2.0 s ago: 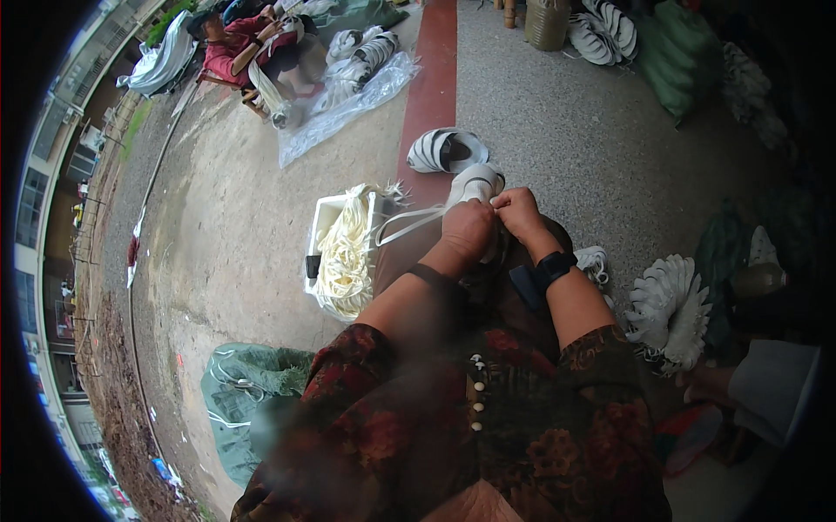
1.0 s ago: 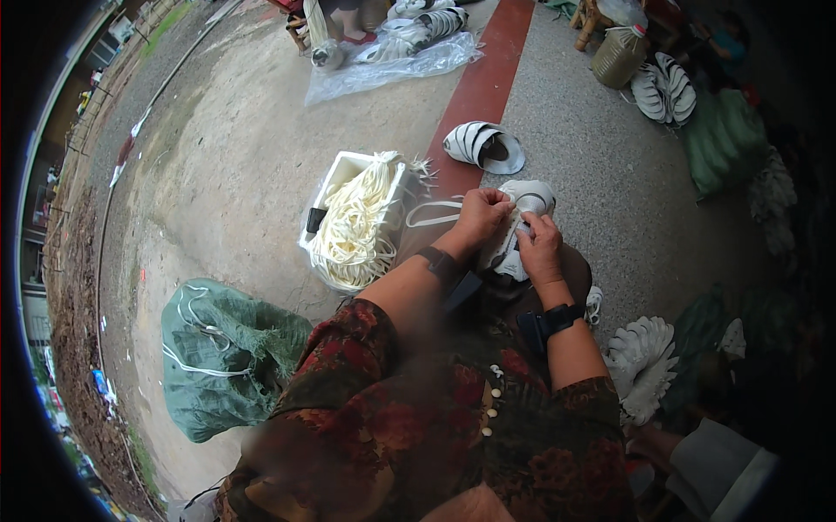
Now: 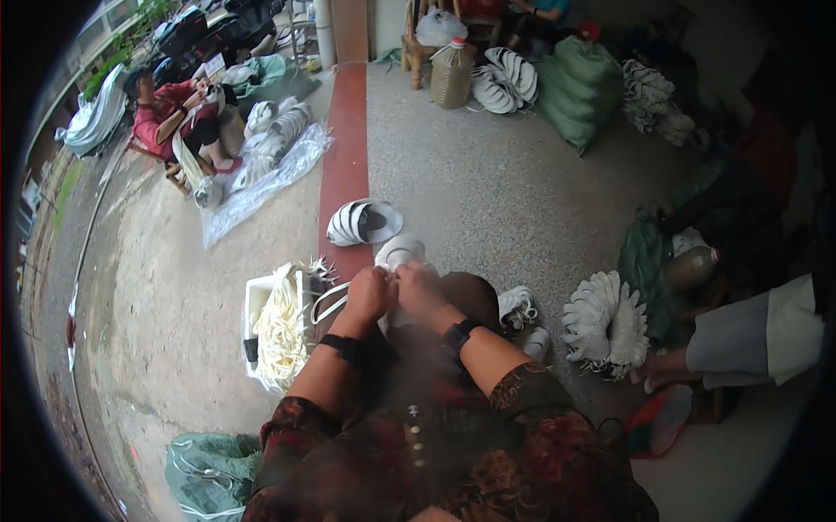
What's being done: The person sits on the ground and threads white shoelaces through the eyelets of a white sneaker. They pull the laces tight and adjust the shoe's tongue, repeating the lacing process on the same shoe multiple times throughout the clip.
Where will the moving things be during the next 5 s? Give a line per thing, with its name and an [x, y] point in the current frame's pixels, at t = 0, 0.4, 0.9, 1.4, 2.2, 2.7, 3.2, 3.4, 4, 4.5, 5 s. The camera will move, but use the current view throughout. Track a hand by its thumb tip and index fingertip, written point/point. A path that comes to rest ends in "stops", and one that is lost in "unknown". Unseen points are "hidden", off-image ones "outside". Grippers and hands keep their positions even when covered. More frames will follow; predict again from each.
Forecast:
white sneaker upper: [398, 265] [401, 263] [401, 262] [403, 267] [392, 290] [392, 290] [392, 290] [392, 290] [405, 284] stops
white shoelace: [333, 298] [331, 293] [332, 297] [438, 255] [413, 282] [402, 293] [405, 298] [404, 296] [464, 296] [471, 334] [467, 338]
left hand: [395, 282]/[385, 281] [390, 282]/[383, 282] [385, 284]/[386, 282] [421, 288]/[418, 287] [409, 295]/[411, 284] [397, 293]/[402, 287] [402, 301]/[405, 297] [396, 294]/[398, 293] [408, 319]/[406, 291] [393, 278]/[391, 272] [398, 278]/[399, 277]
right hand: [400, 279]/[400, 276] [395, 282]/[397, 278] [390, 292]/[390, 289] [479, 229]/[476, 240] [417, 280]/[414, 278] [405, 288]/[404, 298] [408, 304]/[413, 316] [410, 305]/[415, 317] [703, 269]/[698, 269] [647, 346]/[659, 356] [619, 356]/[629, 330]

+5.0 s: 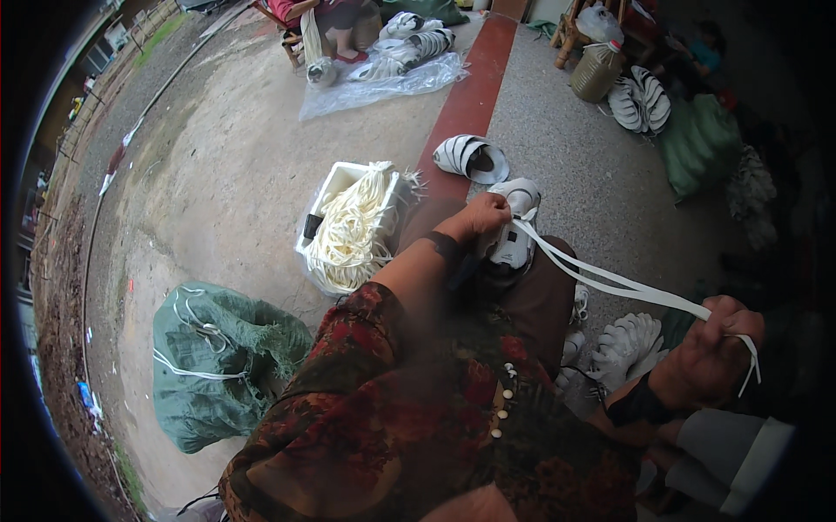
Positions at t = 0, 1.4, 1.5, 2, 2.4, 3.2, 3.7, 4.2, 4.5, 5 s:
white shoelace: [607, 281] [600, 285] [600, 288] [665, 309] [677, 312] [517, 259] [494, 254] [499, 253] [497, 253] [504, 248]
left hand: [505, 217]/[505, 217] [506, 203]/[508, 198] [509, 205]/[511, 202] [498, 201]/[499, 197] [508, 200]/[511, 197] [538, 297]/[514, 290] [534, 287]/[507, 288] [536, 284]/[509, 285] [538, 285]/[514, 286] [545, 280]/[516, 285]
right hand: [724, 335]/[722, 329] [720, 338]/[709, 319] [720, 338]/[710, 321] [708, 323]/[691, 307] [711, 308]/[698, 296] [559, 209]/[557, 209] [527, 219]/[526, 213] [529, 210]/[529, 216] [507, 213]/[512, 212] [515, 200]/[512, 205]

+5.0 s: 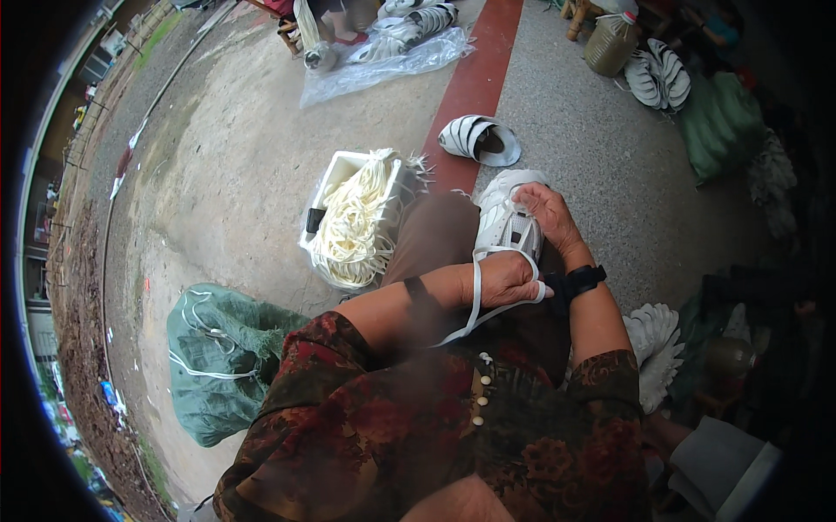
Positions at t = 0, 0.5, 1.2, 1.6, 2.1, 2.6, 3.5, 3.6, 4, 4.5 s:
white shoelace: [507, 251] [510, 286] [513, 275] [519, 277] [526, 227] [525, 222] [525, 219] [525, 219] [523, 219] [528, 212]
left hand: [548, 294]/[518, 294] [546, 349]/[528, 343] [556, 348]/[540, 339] [555, 349]/[537, 340] [366, 224]/[367, 249] [498, 231]/[498, 198] [506, 225]/[506, 197] [506, 225]/[507, 200] [493, 218]/[488, 215] [509, 216]/[512, 210]
right hand: [521, 195]/[517, 198] [547, 191]/[532, 199] [532, 228]/[533, 223] [521, 237]/[523, 235] [639, 250]/[638, 268] [545, 235]/[555, 218] [551, 230]/[555, 235] [546, 227]/[552, 232] [554, 227]/[555, 232] [555, 217]/[554, 218]

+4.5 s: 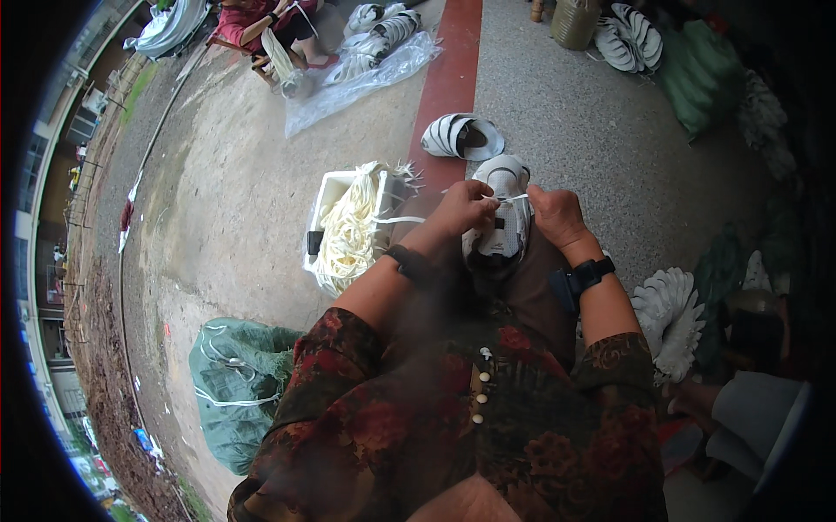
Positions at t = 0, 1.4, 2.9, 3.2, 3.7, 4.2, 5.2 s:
white sneaker upper: [499, 213] [492, 208] [498, 212] [498, 212] [499, 212] [502, 208] [485, 192]
white shoelace: [509, 198] [498, 198] [501, 202] [500, 202] [495, 202] [489, 203] [519, 206]
left hand: [491, 205]/[493, 199] [260, 291]/[257, 293] [482, 209]/[480, 211] [483, 204]/[481, 208] [480, 202]/[476, 207] [483, 201]/[476, 205] [475, 222]/[468, 213]
right hand: [537, 198]/[537, 199] [661, 345]/[663, 349] [517, 209]/[525, 209] [520, 215]/[522, 214] [517, 216]/[517, 214] [496, 226]/[498, 224] [476, 214]/[479, 211]

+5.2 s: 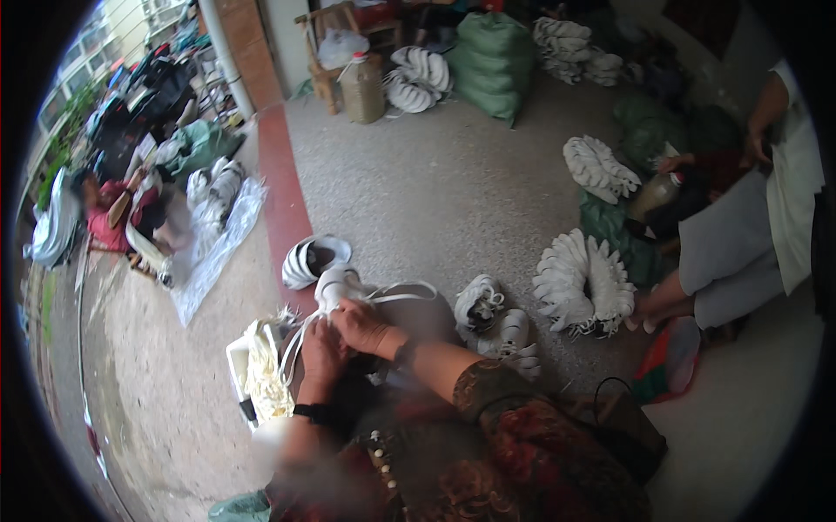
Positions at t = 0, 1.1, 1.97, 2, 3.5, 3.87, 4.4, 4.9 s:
white sneaker upper: [342, 300] [357, 312] [349, 309] [350, 308] [349, 320] [355, 313] stops
white shoelace: [366, 299] [366, 292] [361, 294] [361, 293] [350, 315] [354, 306] stops
left hand: [338, 333]/[330, 328] [339, 326]/[332, 324] [362, 324]/[352, 324] [362, 326]/[352, 325] [311, 337]/[308, 327] [335, 319]/[331, 314] [336, 313]/[334, 318] [338, 312]/[331, 319]
right hand: [336, 326]/[337, 322] [412, 257]/[413, 259] [390, 266]/[388, 270] [390, 266]/[388, 269] [391, 294]/[394, 294] [367, 293]/[368, 294] [359, 293]/[367, 301] [367, 304]/[377, 303]

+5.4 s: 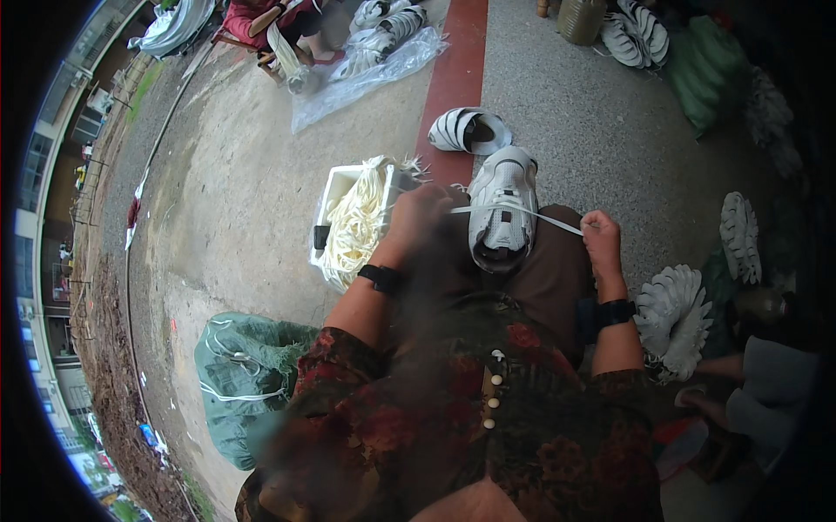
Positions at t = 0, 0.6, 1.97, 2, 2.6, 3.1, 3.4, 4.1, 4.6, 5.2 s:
white sneaker upper: [503, 209] [491, 190] [501, 205] [501, 205] [504, 205] [504, 204] [508, 202] [511, 197] [505, 184] [510, 185]
white shoelace: [507, 205] [488, 198] [503, 199] [501, 200] [506, 198] [503, 199] [503, 197] [505, 195] [444, 196] [436, 198]
left hand: [446, 203]/[442, 200] [478, 206]/[472, 205] [317, 280]/[310, 286] [321, 278]/[313, 285] [477, 203]/[479, 201] [479, 201]/[480, 201] [482, 199]/[485, 195] [489, 205]/[486, 200] [497, 222]/[490, 214] [485, 211]/[482, 213]
right hand: [581, 225]/[583, 221] [506, 207]/[506, 201] [645, 325]/[647, 330] [639, 321]/[642, 326] [531, 203]/[537, 209] [524, 204]/[531, 207] [525, 204]/[533, 207] [530, 215]/[534, 217] [502, 211]/[502, 204] [496, 209]/[497, 207]

